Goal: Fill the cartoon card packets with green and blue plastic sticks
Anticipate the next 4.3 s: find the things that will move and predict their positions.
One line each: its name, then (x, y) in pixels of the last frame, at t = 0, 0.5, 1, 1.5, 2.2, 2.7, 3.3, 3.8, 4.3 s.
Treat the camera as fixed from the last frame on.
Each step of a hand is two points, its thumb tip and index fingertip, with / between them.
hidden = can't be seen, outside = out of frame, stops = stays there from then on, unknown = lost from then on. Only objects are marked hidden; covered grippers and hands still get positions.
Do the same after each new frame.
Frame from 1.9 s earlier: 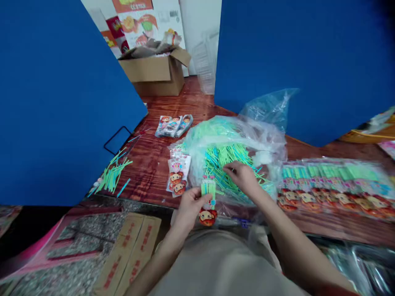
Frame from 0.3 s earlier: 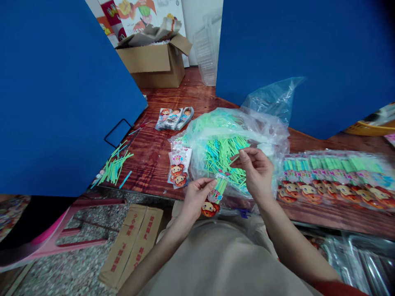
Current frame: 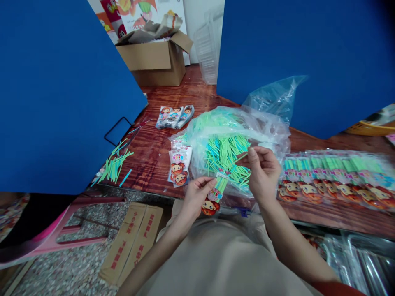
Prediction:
cartoon card packet: (215, 194) (215, 195) (216, 196) (215, 200) (215, 200) (216, 200) (216, 203) (246, 182) (310, 176)
left hand: (218, 181)/(216, 182) (218, 182)/(216, 182) (220, 184)/(217, 183) (219, 183)/(216, 185) (218, 181)/(218, 184) (219, 183)/(218, 184) (221, 184)/(218, 185) (224, 174)/(218, 171) (177, 164)/(173, 163)
right hand: (251, 151)/(250, 152) (250, 153)/(249, 154) (246, 157)/(245, 157) (251, 156)/(251, 156) (245, 159)/(244, 159) (225, 175)/(225, 180) (222, 184)/(223, 186) (259, 162)/(260, 150) (315, 156)/(316, 147)

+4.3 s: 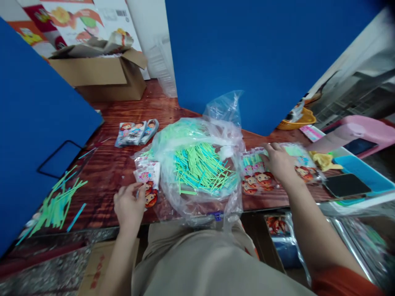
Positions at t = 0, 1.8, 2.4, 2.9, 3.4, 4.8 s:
cartoon card packet: (144, 183) (128, 178) (162, 183) (168, 189) (171, 196) (172, 202)
left hand: (144, 186)/(141, 186) (133, 178)/(122, 181) (168, 183)/(162, 180) (168, 185)/(165, 186) (175, 188)/(172, 188) (168, 184)/(166, 187)
right hand: (261, 153)/(261, 146) (198, 158)/(200, 156) (202, 162)/(207, 164) (202, 166)/(205, 164) (198, 169)/(201, 162) (194, 175)/(193, 165)

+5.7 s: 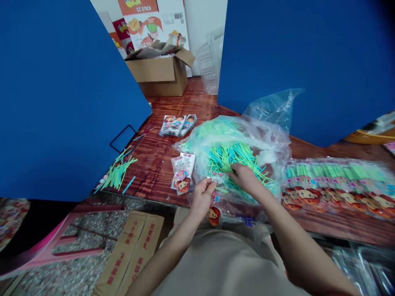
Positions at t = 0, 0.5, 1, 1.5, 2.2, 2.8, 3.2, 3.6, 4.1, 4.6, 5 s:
cartoon card packet: (214, 201) (214, 199) (220, 199) (222, 196) (219, 193) (212, 189) (212, 189) (215, 191) (219, 194) (222, 195) (223, 195)
bunch of green plastic sticks: hidden (239, 169) (248, 162) (236, 171) (223, 179) (214, 176) (214, 176) (218, 179) (223, 182) (225, 186) (225, 185)
few green plastic sticks: hidden hidden hidden hidden hidden hidden hidden (230, 171) (238, 161) (232, 170) hidden
left hand: (217, 181)/(213, 190) (218, 181)/(216, 185) (226, 184)/(224, 188) (226, 183)/(224, 185) (223, 180)/(220, 180) (214, 175)/(211, 176) (214, 176)/(211, 176) (217, 178)/(215, 179) (221, 181)/(221, 183) (223, 180)/(224, 186) (223, 178)/(224, 184)
right hand: (229, 172)/(231, 175) (233, 166)/(242, 173) (246, 159)/(244, 160) (232, 169)/(229, 170) (240, 162)/(232, 160) (238, 181)/(237, 184) (233, 173)/(230, 169) (230, 173)/(229, 174) (245, 156)/(247, 156) (233, 166)/(238, 159) (236, 169)/(227, 170)

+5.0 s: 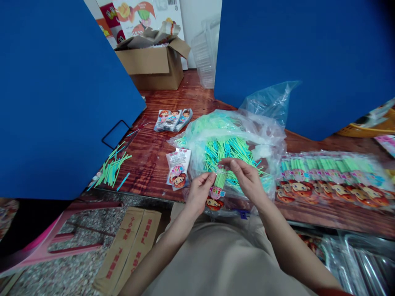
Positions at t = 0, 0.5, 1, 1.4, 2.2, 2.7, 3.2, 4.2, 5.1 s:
cartoon card packet: (217, 190) (214, 192) (214, 193) (213, 196) (216, 184) (215, 182) (217, 184) stops
bunch of green plastic sticks: (220, 180) (218, 183) (218, 183) (216, 186) (217, 174) stops
left hand: (218, 173)/(219, 179) (217, 174)/(218, 181) (216, 174)/(217, 181) (216, 174)/(217, 183) (225, 183)/(218, 183) (222, 180)/(220, 181) (224, 181)/(220, 182) (225, 183)/(221, 183) (222, 179)/(216, 182)
right hand: (231, 164)/(222, 165) (221, 175)/(221, 176) (221, 173)/(222, 176) (219, 177)/(225, 181) (218, 178)/(219, 159) (218, 175)/(220, 158) (221, 176)/(222, 158) (222, 175)/(222, 160) (220, 173)/(222, 160)

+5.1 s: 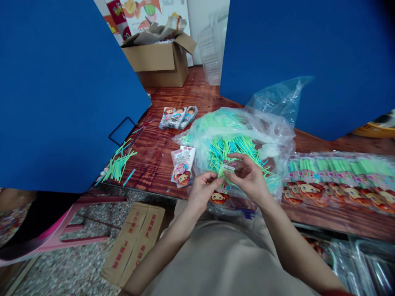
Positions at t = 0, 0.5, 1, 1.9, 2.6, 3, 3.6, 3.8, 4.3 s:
cartoon card packet: (222, 183) (193, 177) (152, 164) stops
cartoon card packet: (181, 168) (181, 168) (181, 168) (181, 168) (184, 173) (203, 185) (216, 189) stops
bunch of green plastic sticks: (223, 173) (195, 165) (155, 158) stops
bunch of green and blue plastic sticks: hidden hidden hidden hidden hidden (249, 162) (252, 158) (251, 157) (264, 150)
left hand: (227, 178)/(221, 181) (195, 168)/(190, 171) (157, 158)/(153, 156) (169, 156)/(169, 151) (193, 159)/(193, 170) (211, 167)/(206, 172) (223, 175)/(218, 177) stops
right hand: (225, 172)/(228, 158) (227, 167)/(228, 159) (218, 169)/(217, 167) (241, 165)/(240, 166) (238, 165)/(243, 169) (240, 162)/(251, 170) (251, 155)/(247, 160) (250, 154)/(246, 157) (264, 145)/(261, 148)

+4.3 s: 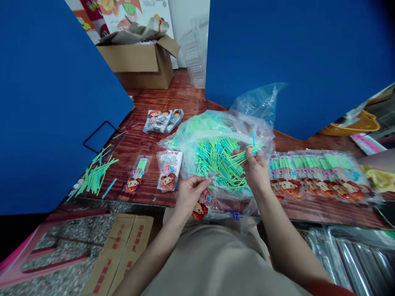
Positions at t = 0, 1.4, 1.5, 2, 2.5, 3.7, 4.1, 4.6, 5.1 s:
bunch of green and blue plastic sticks: (248, 153) (235, 161) (234, 163) (239, 156) (229, 163) (215, 183) (212, 184) stops
right hand: (248, 148)/(245, 151) (229, 157)/(229, 159) (230, 156)/(233, 158) (240, 149)/(243, 148) (228, 160)/(227, 160) (216, 166)/(213, 168) (234, 155)/(226, 150) (216, 180)/(211, 171) (215, 181)/(213, 179)

